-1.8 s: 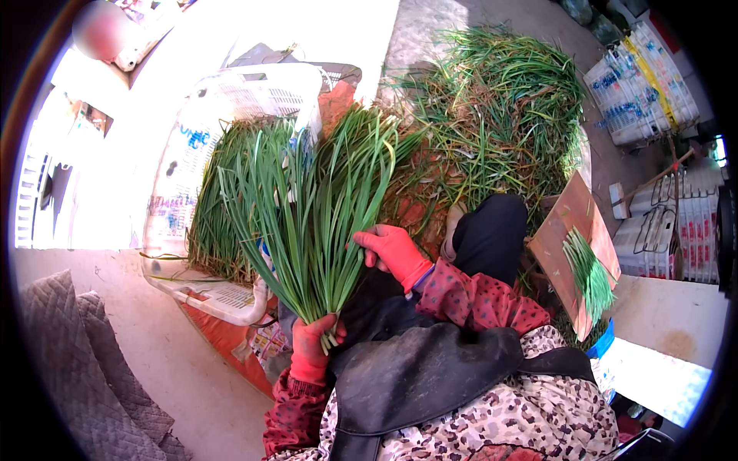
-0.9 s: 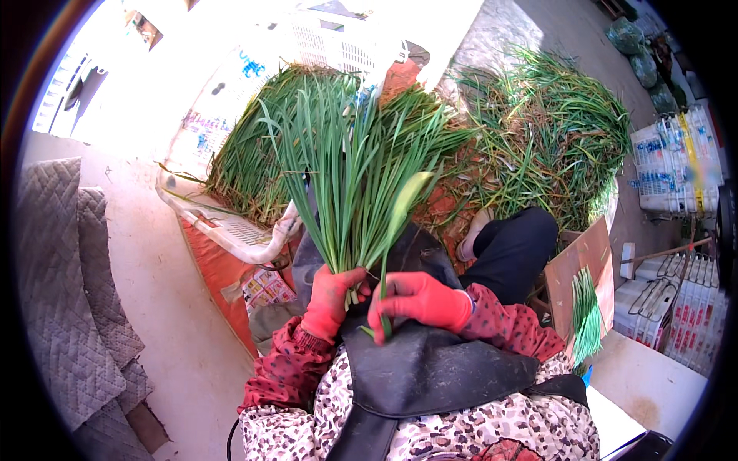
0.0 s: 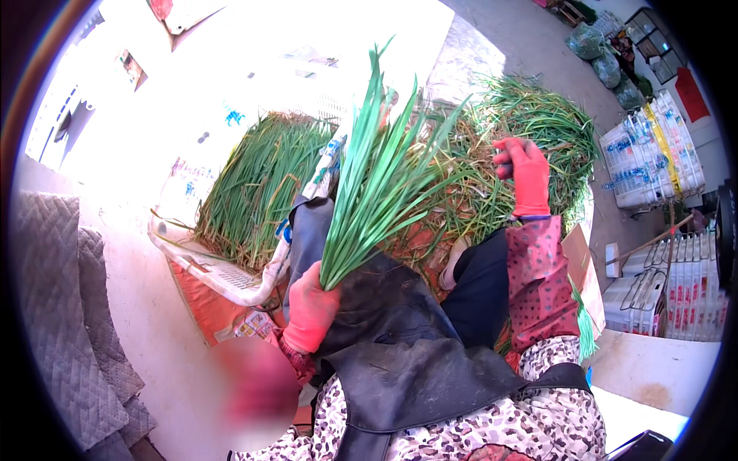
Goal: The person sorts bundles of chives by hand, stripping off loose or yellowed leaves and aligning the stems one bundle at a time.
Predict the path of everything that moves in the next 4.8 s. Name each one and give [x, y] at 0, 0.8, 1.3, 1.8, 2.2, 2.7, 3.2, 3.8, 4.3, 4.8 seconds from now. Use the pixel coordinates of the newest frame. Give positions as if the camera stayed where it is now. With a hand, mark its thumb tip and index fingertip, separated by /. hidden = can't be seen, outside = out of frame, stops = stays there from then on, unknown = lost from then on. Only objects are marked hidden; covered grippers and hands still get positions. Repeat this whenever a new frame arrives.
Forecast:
bundle of green chives: [369, 194] [370, 213] [376, 205] [382, 222] [385, 227] [361, 223] [345, 246] [355, 244] [379, 293] [491, 282]
left hand: [337, 276]/[333, 262] [344, 295]/[342, 283] [344, 285]/[340, 274] [358, 299]/[358, 286] [365, 300]/[363, 286] [287, 275]/[312, 240] [286, 310]/[306, 276] [283, 300]/[309, 273] [305, 247]/[321, 221] [409, 257]/[413, 225]
right hand: [511, 140]/[501, 144] [406, 218]/[415, 217] [491, 176]/[495, 176] [416, 222]/[417, 214] [426, 224]/[429, 224] [484, 200]/[475, 198] [406, 244]/[401, 216] [430, 180]/[430, 156] [379, 289]/[359, 286] [493, 329]/[471, 311]

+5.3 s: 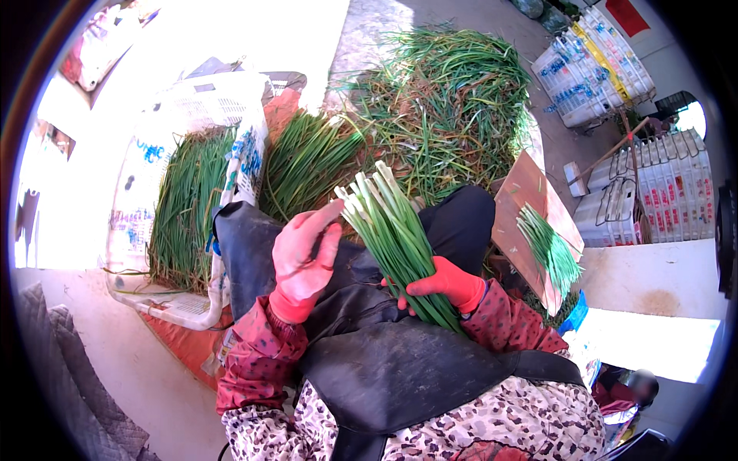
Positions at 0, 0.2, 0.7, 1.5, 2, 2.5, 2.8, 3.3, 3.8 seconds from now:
bundle of green chives: [404, 254] [400, 263] [397, 269] [405, 263] [405, 265] [395, 258] [409, 264] [368, 246] [333, 199]
left hand: [336, 227]/[338, 203] [347, 234]/[354, 219] [351, 242]/[358, 243] [366, 225]/[372, 213] [354, 214]/[359, 206] [372, 220]/[387, 197] [386, 204]/[395, 182] [293, 173]/[303, 166] [224, 162]/[232, 152]
right hand: [410, 294]/[389, 280] [408, 302]/[386, 286] [408, 306]/[388, 290] [416, 301]/[395, 287] [416, 303]/[394, 289] [396, 284]/[375, 278] [419, 197]/[411, 168] [375, 238]/[366, 221] [390, 186]/[382, 153]

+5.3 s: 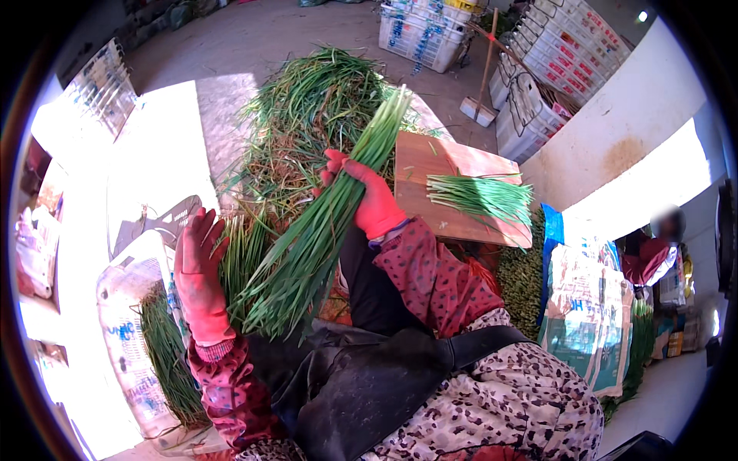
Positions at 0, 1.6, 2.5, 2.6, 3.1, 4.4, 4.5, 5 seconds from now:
bundle of green chives: [326, 217] [275, 289] [293, 303] [295, 301] [291, 307] [268, 346] [263, 346] [270, 344]
long loose chive leaf: hidden hidden hidden hidden [269, 265] [255, 262] [270, 206] hidden
left hand: [182, 231]/[199, 210] [221, 219]/[228, 204] [235, 232]/[249, 222] [239, 232]/[251, 222] [246, 260]/[248, 237] [229, 312]/[229, 289] [225, 309]/[227, 286] [231, 307]/[232, 287]
right hand: [349, 161]/[331, 152] [272, 212]/[266, 225] [258, 266]/[259, 254] [258, 266]/[262, 253] [253, 246]/[257, 248] [172, 194]/[170, 211] [189, 147]/[191, 142] [213, 298]/[206, 292]

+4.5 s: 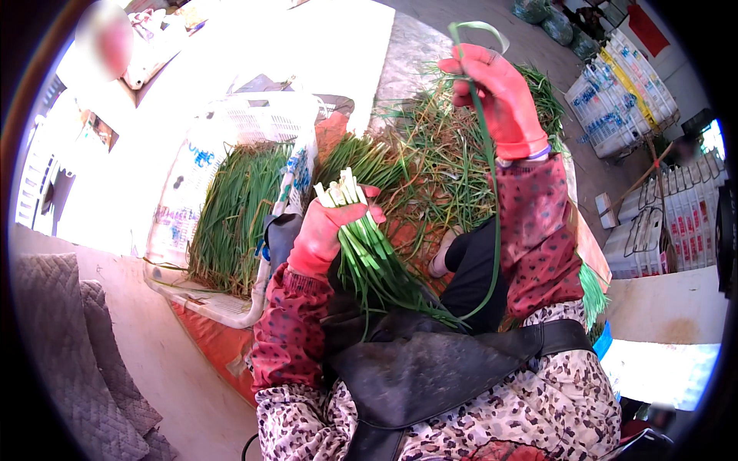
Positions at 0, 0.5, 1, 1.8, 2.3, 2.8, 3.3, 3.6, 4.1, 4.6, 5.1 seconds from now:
bundle of green chives: [372, 262] [381, 264] [388, 256] [369, 258] [371, 260] [369, 265] [309, 298] [311, 303] [279, 299] [270, 268] [374, 239]
left hand: [371, 206]/[378, 188] [375, 208]/[384, 193] [382, 205]/[397, 186] [336, 192]/[343, 181] [340, 195]/[345, 188] [346, 214]/[352, 192] [213, 309]/[211, 300] [213, 321]/[212, 312] [190, 328]/[193, 312] [184, 256]/[186, 242] [309, 154]/[322, 139]
right hand: [467, 64]/[461, 60] [364, 188]/[360, 179] [396, 145]/[393, 145] [358, 217]/[367, 210] [353, 223]/[358, 210] [387, 152]/[378, 165] [406, 200]/[399, 193] [386, 222]/[378, 198] [450, 227]/[445, 224] [333, 212]/[320, 158] [368, 252]/[354, 238]

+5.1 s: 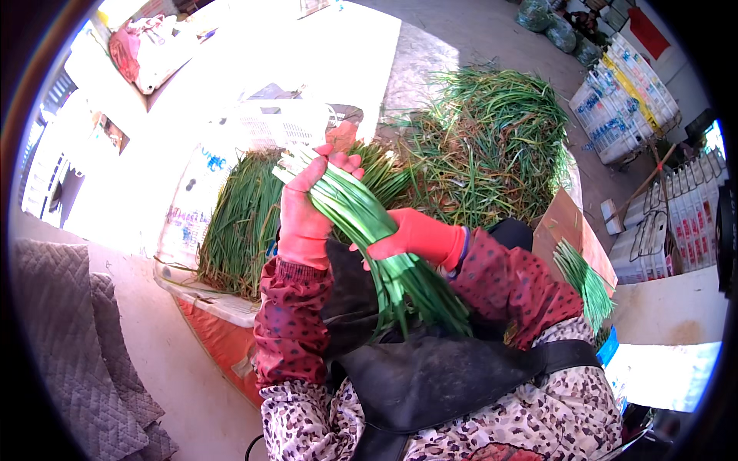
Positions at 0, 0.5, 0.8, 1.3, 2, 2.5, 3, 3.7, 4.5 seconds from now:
bundle of green chives: [378, 240] [449, 264] [451, 271] [451, 259] [457, 268] [455, 272] [432, 240] [560, 220] [569, 268]
left hand: [318, 159]/[329, 145] [402, 193]/[411, 189] [402, 192]/[417, 187] [413, 198]/[429, 184] [422, 222]/[434, 205] [436, 217]/[446, 200] [386, 166]/[391, 157] [511, 123]/[496, 102] [554, 251]/[551, 248]
right hand: [373, 251]/[360, 239] [445, 229]/[443, 208] [426, 227]/[418, 211] [431, 159]/[426, 155] [412, 210]/[409, 198] [410, 148]/[406, 145] [408, 211]/[416, 167] [596, 185]/[584, 163] [589, 256]/[569, 227]

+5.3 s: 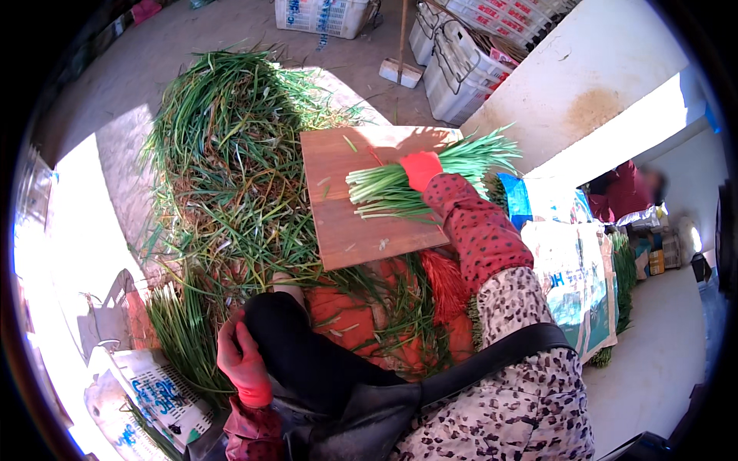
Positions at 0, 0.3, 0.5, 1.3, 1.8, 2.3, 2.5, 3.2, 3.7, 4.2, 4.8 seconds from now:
bundle of green chives: [424, 171] [414, 183] [423, 186] [421, 172] stops
left hand: [241, 325]/[239, 316] [242, 328]/[239, 318] [244, 331]/[241, 319] [249, 306]/[236, 284] [377, 212]/[381, 185] [374, 192]/[373, 183] [373, 195]/[374, 184] [383, 244]/[376, 235] [241, 375]/[236, 371] [221, 322]/[205, 314] [209, 338]/[199, 323]
right hand: [411, 171]/[404, 162] [412, 184]/[400, 160] [417, 183]/[403, 159] [402, 197]/[403, 192] [404, 204]/[406, 198] [394, 202]/[398, 200] [392, 201]/[396, 199] [371, 333]/[368, 327] [266, 288]/[265, 285] [233, 279]/[229, 268] [201, 277]/[205, 279]

